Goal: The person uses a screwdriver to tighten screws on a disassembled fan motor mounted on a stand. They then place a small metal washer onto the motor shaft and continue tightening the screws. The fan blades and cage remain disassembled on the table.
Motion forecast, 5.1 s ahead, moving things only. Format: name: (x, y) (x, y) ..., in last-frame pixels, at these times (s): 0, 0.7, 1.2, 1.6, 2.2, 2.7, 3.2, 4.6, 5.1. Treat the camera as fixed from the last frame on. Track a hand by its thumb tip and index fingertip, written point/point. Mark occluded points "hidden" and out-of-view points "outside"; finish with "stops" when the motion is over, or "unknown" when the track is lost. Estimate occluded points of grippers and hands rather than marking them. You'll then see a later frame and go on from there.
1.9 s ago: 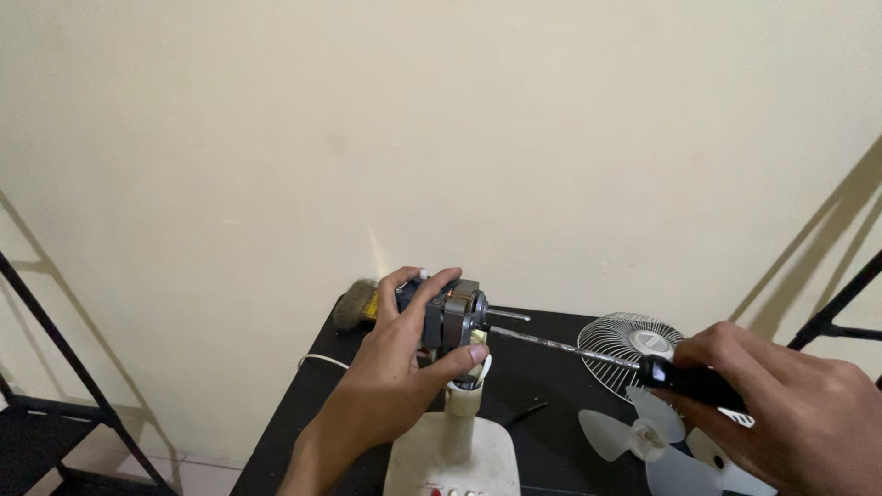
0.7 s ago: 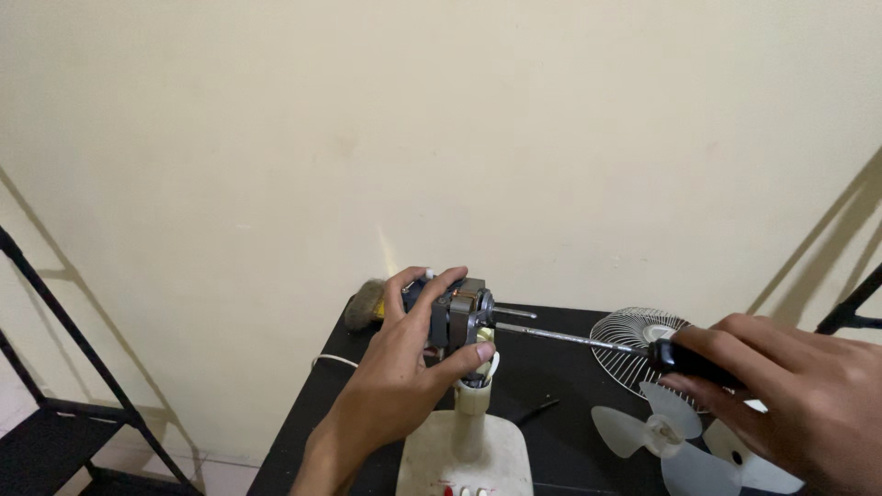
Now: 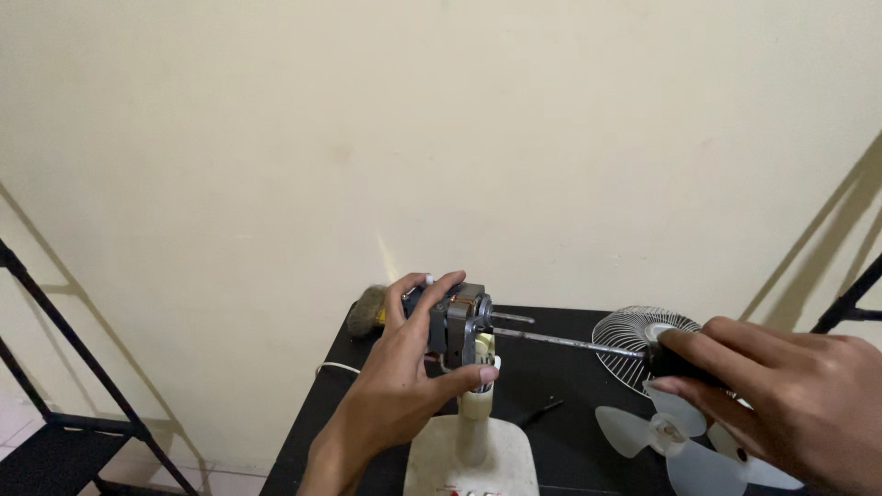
black-handled screwdriver: (635, 354) (629, 361) (635, 354) (638, 355) (633, 360) (637, 361) (634, 366) (619, 362) (621, 349)
left hand: (503, 370)/(455, 279) (500, 366)/(453, 289) (493, 366)/(454, 288) (495, 365)/(457, 284) (494, 369)/(459, 284) (494, 368)/(459, 281) (492, 368)/(458, 289) (469, 377)/(469, 293) (470, 378)/(468, 295)
right hand: (677, 398)/(671, 348) (666, 396)/(679, 370) (687, 415)/(660, 347) (669, 393)/(665, 350) (664, 406)/(640, 348) (660, 410)/(665, 354) (659, 404)/(651, 360) (654, 410)/(670, 371) (674, 397)/(645, 348)

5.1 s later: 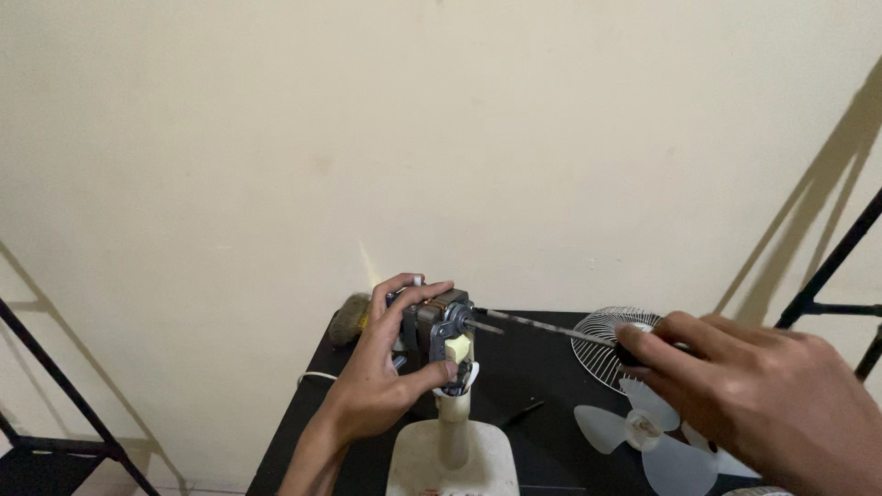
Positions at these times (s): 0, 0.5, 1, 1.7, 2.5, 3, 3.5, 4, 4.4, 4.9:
black-handled screwdriver: (604, 343) (600, 341) (587, 339) (598, 340) (596, 342) (594, 342) (592, 344) (624, 419) outside outside
left hand: (457, 376)/(453, 295) (454, 374)/(451, 294) (454, 374)/(451, 294) (454, 374)/(452, 293) (455, 373)/(451, 293) (454, 377)/(452, 295) (452, 374)/(448, 292) (468, 370)/(409, 259) (483, 359)/(433, 271) (606, 485)/(616, 453)
right hand: (655, 388)/(626, 341) (641, 384)/(626, 345) (640, 377)/(593, 330) (640, 389)/(612, 332) (659, 397)/(620, 338) (633, 384)/(617, 350) (614, 383)/(618, 350) (655, 465)/(634, 413) outside outside

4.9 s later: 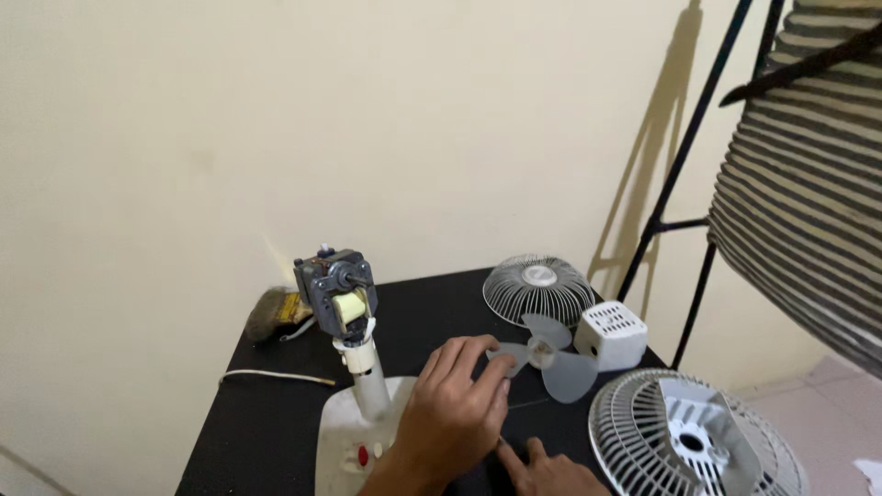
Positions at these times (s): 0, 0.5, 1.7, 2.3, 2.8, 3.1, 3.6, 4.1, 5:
long metal screw: hidden hidden hidden hidden outside outside outside outside (595, 410)
left hand: (499, 390)/(504, 363) (488, 454)/(499, 426) outside/(683, 494) outside outside/(728, 490) outside/(707, 494) outside/(703, 490) outside (598, 423)/(589, 404)
right hand: (524, 480)/(506, 443) (522, 492)/(509, 447) outside outside outside outside outside outside (669, 457)/(669, 444)

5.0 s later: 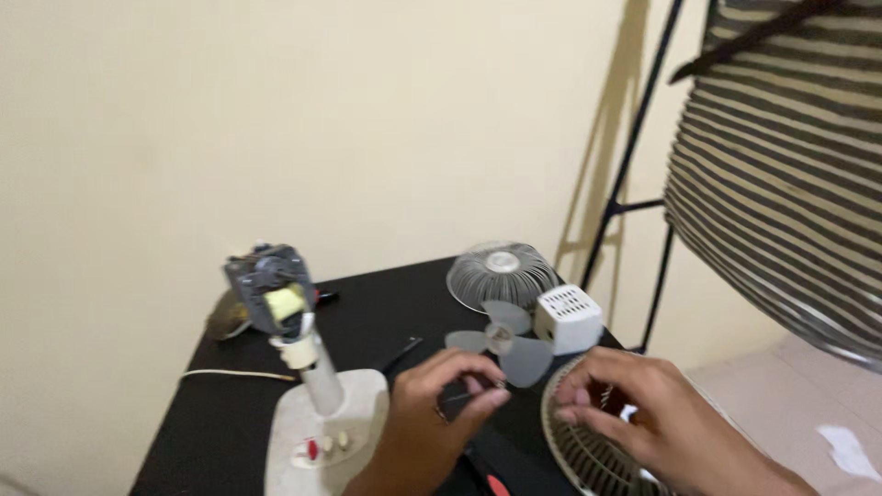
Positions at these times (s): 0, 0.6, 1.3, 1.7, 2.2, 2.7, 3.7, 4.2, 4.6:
long metal screw: (496, 386) (185, 285) (230, 279) (227, 279) (243, 281) (249, 285) (251, 287) (254, 287) (235, 285)
long metal screw: (565, 406) (310, 289) (315, 276) (321, 277) (315, 278) (297, 285) (295, 280) (308, 284) (304, 289)
left hand: (498, 398)/(492, 380) (193, 291)/(195, 276) (231, 285)/(235, 275) (231, 285)/(239, 265) (237, 285)/(244, 274) (249, 290)/(259, 280) (252, 291)/(261, 281) (251, 291)/(261, 283) (228, 290)/(238, 280)
right hand: (569, 424)/(571, 412) (334, 283)/(336, 275) (333, 280)/(336, 273) (342, 278)/(347, 273) (334, 281)/(338, 273) (320, 288)/(323, 276) (314, 277)/(320, 279) (325, 278)/(326, 267) (339, 263)/(335, 258)

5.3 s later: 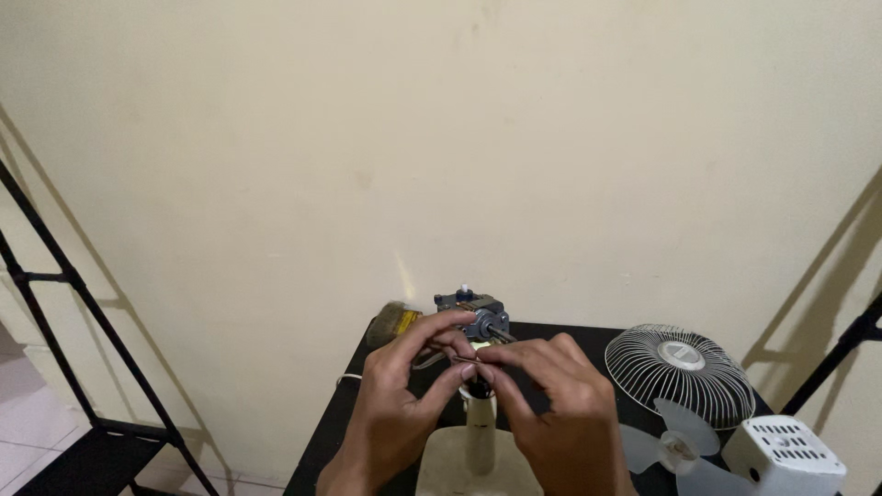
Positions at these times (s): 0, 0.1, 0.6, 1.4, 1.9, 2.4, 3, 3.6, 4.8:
left hand: (471, 367)/(470, 313) (470, 369)/(469, 316) (467, 379)/(450, 290) (473, 376)/(452, 295) (478, 376)/(452, 294) (477, 376)/(451, 296) (506, 380)/(448, 292) (508, 392)/(435, 291) (506, 387)/(444, 291)
right hand: (486, 370)/(490, 345) (487, 375)/(488, 352) (492, 379)/(496, 361) (487, 373)/(493, 359) (488, 370)/(492, 352) (483, 370)/(489, 354) outside/(605, 474) outside outside/(652, 466)

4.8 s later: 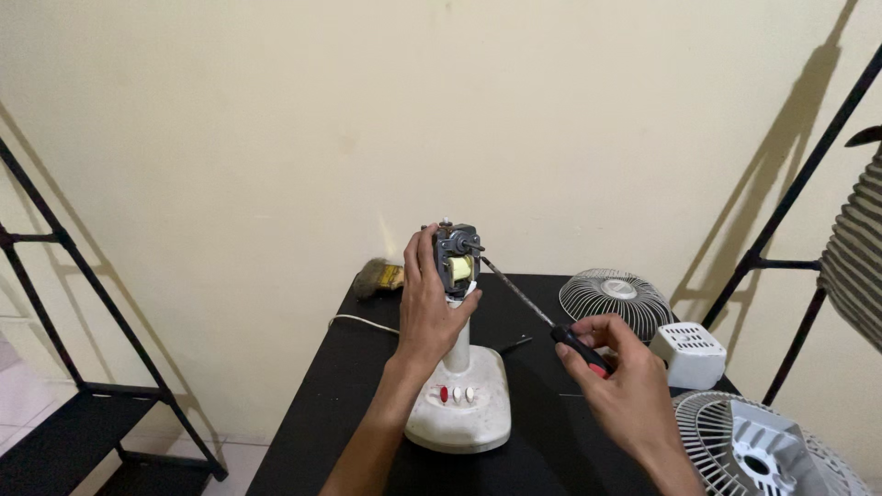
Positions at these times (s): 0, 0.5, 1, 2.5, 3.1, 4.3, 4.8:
black-handled screwdriver: (554, 328) (554, 326) (561, 298) (554, 309) stops
right hand: (564, 349)/(578, 333) (562, 351)/(579, 328) (573, 312)/(587, 306) (567, 331)/(584, 312) (568, 331)/(588, 316) (558, 319)/(590, 329) (565, 326)/(587, 315)

